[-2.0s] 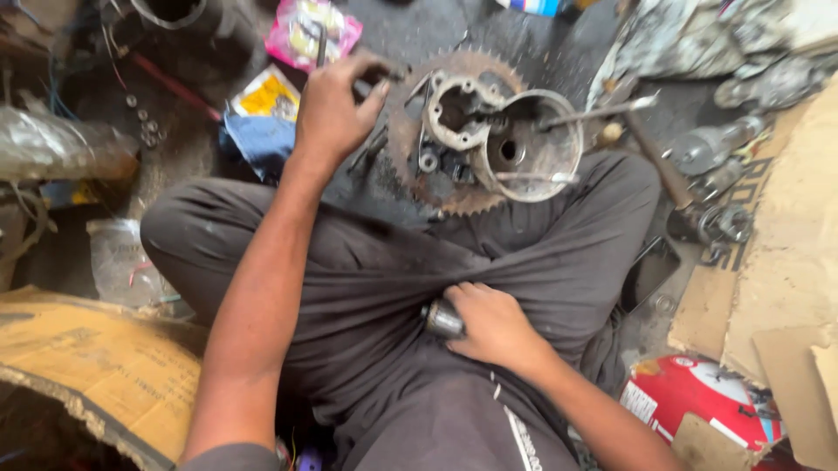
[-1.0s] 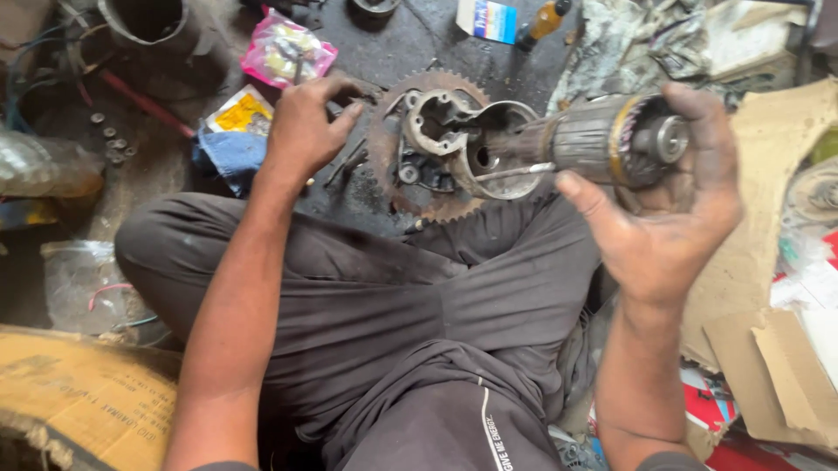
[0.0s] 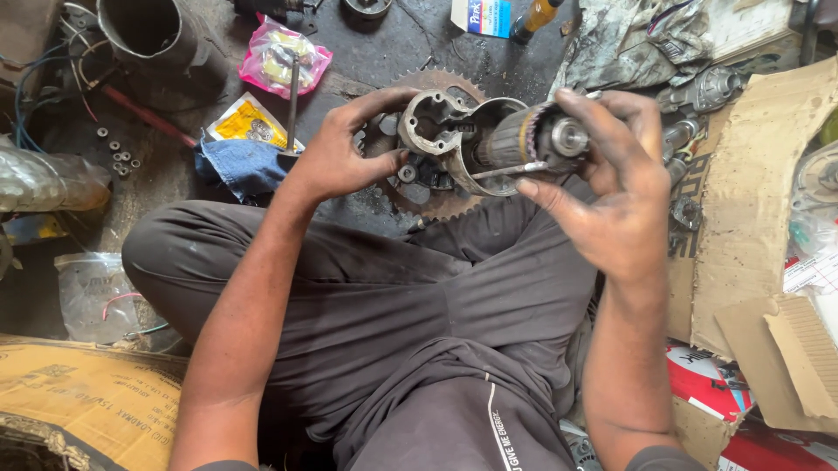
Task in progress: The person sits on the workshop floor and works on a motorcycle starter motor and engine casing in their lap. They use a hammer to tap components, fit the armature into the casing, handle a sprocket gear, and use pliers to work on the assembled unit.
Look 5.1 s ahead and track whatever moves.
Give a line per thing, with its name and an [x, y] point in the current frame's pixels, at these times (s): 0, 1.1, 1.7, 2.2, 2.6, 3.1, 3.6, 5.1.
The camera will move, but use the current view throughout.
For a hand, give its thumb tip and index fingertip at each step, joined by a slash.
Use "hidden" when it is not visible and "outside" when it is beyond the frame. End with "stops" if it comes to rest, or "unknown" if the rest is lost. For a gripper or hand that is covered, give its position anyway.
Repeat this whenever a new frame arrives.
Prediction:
starter motor armature: [530, 140] [486, 142] [488, 144] [502, 147] [488, 144] [492, 152] [494, 157] [488, 158]
left hand: [400, 160]/[412, 95] [445, 175]/[439, 94] [446, 179]/[442, 93] [451, 176]/[442, 100] [450, 176]/[442, 100] [448, 175]/[440, 97] [452, 170]/[446, 105] [447, 167]/[444, 107]
right hand: [515, 187]/[565, 95] [578, 152]/[509, 134] [586, 136]/[505, 134] [544, 193]/[511, 96] [568, 165]/[490, 145] [519, 191]/[497, 125] [498, 193]/[504, 114] [530, 199]/[498, 109]

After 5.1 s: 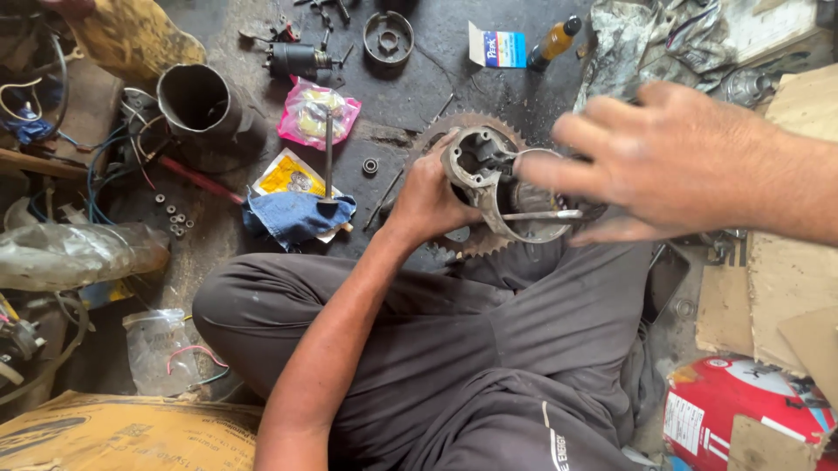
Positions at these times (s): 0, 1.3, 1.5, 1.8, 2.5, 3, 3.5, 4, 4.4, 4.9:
starter motor armature: [540, 196] [540, 192] [539, 193] [546, 186] [552, 190] [552, 190] [569, 184] [576, 183] stops
metal starter motor casing: [498, 181] [498, 179] [497, 180] [499, 181] [494, 175] [485, 163] stops
wooden-handled hammer: [616, 144] [616, 144] [616, 144] [616, 144] [616, 144] [617, 140] [817, 110] [763, 166] [759, 182] [571, 376]
left hand: [494, 204]/[488, 149] [492, 205]/[486, 143] [499, 206]/[489, 148] [499, 204]/[488, 148] [488, 237]/[448, 124] [588, 232]/[564, 144] [595, 223]/[575, 140] [596, 221]/[574, 142] [593, 223]/[565, 140] [614, 225]/[556, 137]
right hand: [587, 234]/[548, 152] [593, 229]/[547, 145] [598, 192]/[574, 152] [559, 232]/[618, 164] [784, 84]/[805, 56] [604, 146]/[614, 119] [821, 133]/[785, 152] [739, 194]/[714, 149] [758, 227]/[730, 186] [570, 399]/[574, 369]

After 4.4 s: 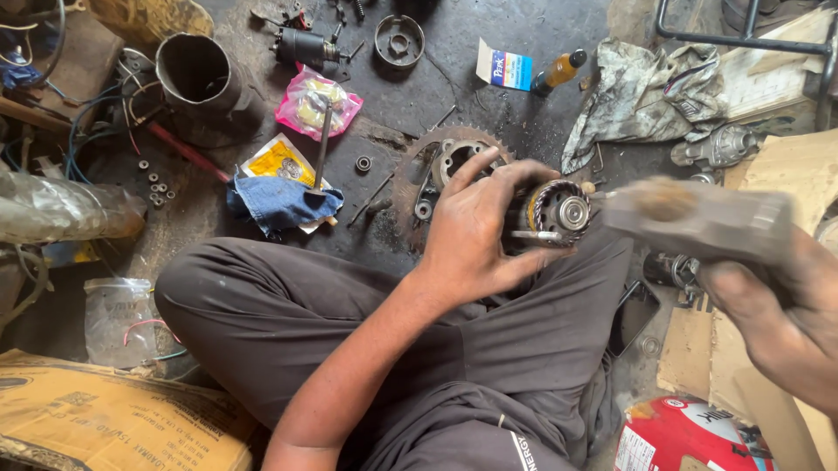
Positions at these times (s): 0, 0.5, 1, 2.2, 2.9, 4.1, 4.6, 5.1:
starter motor armature: [555, 211] [555, 214] [543, 212] [535, 210] [517, 222] [528, 211] [533, 207] [553, 273]
metal starter motor casing: [467, 177] [467, 177] [488, 183] [485, 210] [488, 217] stops
wooden-handled hammer: [727, 235] [530, 400] [564, 415] stops
left hand: [565, 252]/[548, 168] [585, 258]/[539, 164] [549, 244]/[534, 175] [480, 274]/[507, 159] [498, 274]/[502, 160] [501, 265]/[503, 154] [504, 273]/[510, 155] [438, 227]/[501, 274]
right hand: [722, 279]/[701, 235] [526, 423]/[535, 394] [530, 260]/[543, 172] [500, 256]/[534, 173] [558, 252]/[531, 179] [551, 259]/[548, 159] [536, 249]/[543, 169] [549, 307]/[558, 243]

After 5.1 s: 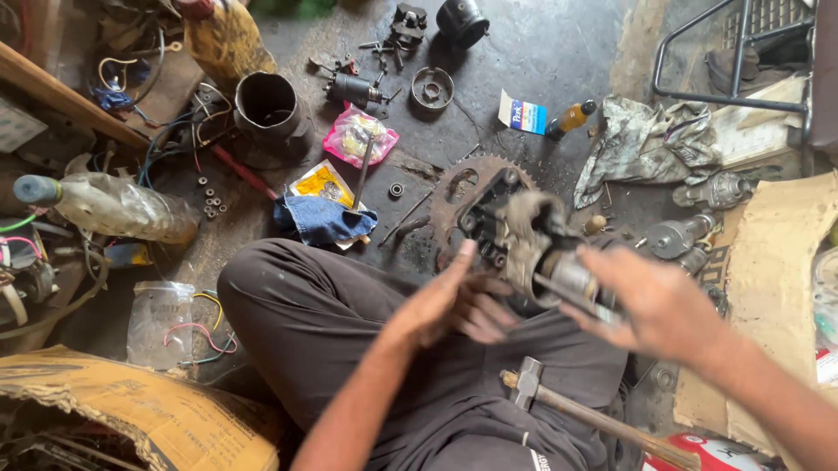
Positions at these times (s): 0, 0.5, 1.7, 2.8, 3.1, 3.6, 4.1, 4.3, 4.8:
starter motor armature: [576, 279] [603, 325] [555, 399] [520, 348] [505, 339] [507, 344] [511, 342] [507, 350] [506, 356]
metal starter motor casing: [520, 235] [509, 304] [484, 347] [449, 318] [438, 312] [442, 317] [446, 317] [445, 320] [460, 328]
left hand: [471, 241]/[525, 288] [486, 337]/[524, 251] [450, 369]/[490, 301] [416, 328]/[453, 269] [407, 321]/[440, 264] [412, 325]/[445, 269] [416, 322]/[446, 270] [417, 325]/[448, 274] [456, 345]/[463, 283]
right hand: [574, 311]/[580, 252] [606, 373]/[613, 340] [531, 409]/[549, 364] [511, 361]/[511, 319] [482, 356]/[522, 313] [506, 348]/[514, 335] [487, 354]/[512, 318] [491, 365]/[514, 335] [495, 372]/[521, 322]

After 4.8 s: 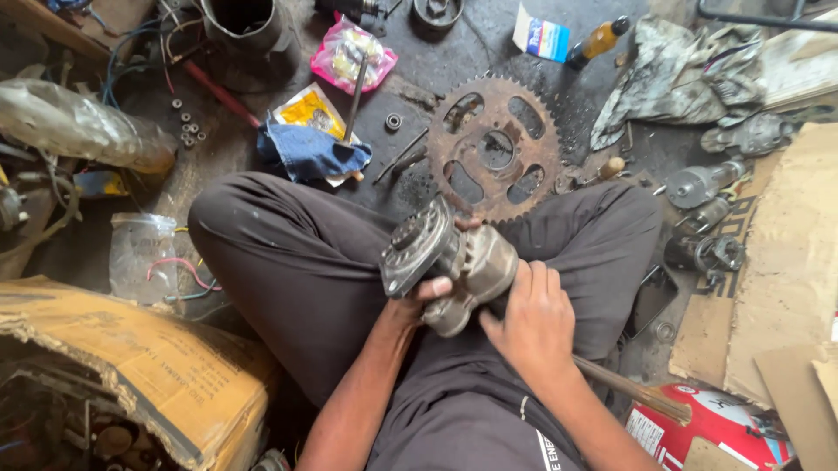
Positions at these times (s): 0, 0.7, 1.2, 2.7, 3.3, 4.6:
starter motor armature: [500, 301] [510, 309] [517, 314] [548, 128] [572, 155] [569, 162]
metal starter motor casing: [452, 268] [457, 289] [452, 280] [493, 99] [509, 129] [495, 131]
left hand: [447, 285]/[459, 221] [463, 320]/[485, 253] [456, 306]/[473, 240] [477, 89]/[497, 35] [507, 126]/[510, 70] [472, 118]/[513, 74]
right hand: [488, 317]/[519, 266] [493, 339]/[494, 295] [484, 325]/[500, 285] [532, 151]/[574, 101] [551, 185]/[592, 128] [575, 173]/[573, 138]

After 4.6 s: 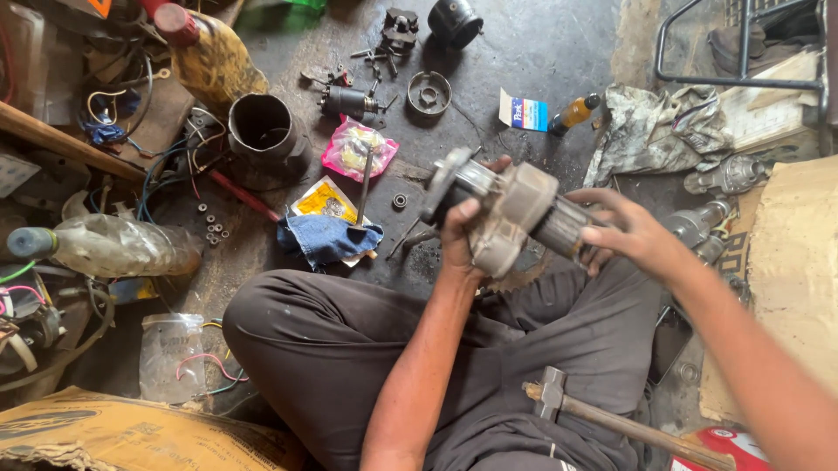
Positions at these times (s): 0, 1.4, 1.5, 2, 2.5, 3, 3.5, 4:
starter motor armature: [568, 229] [552, 248] [553, 250] [550, 251] [552, 244] [557, 258] [551, 262] [553, 254]
metal starter motor casing: [498, 212] [486, 221] [490, 223] [488, 224] [482, 220] [493, 225] stops
left hand: [476, 206]/[507, 160] [455, 217]/[482, 173] [457, 222]/[485, 176] [460, 219]/[489, 175] [452, 213]/[477, 173] [465, 219]/[492, 178] [468, 220]/[500, 176] [464, 218]/[493, 172]
right hand: [576, 241]/[568, 206] [531, 265]/[558, 242] [543, 260]/[545, 246] [546, 260]/[543, 253] [529, 261]/[565, 237] [539, 273]/[550, 264] [541, 280]/[534, 243] [529, 276]/[548, 220]

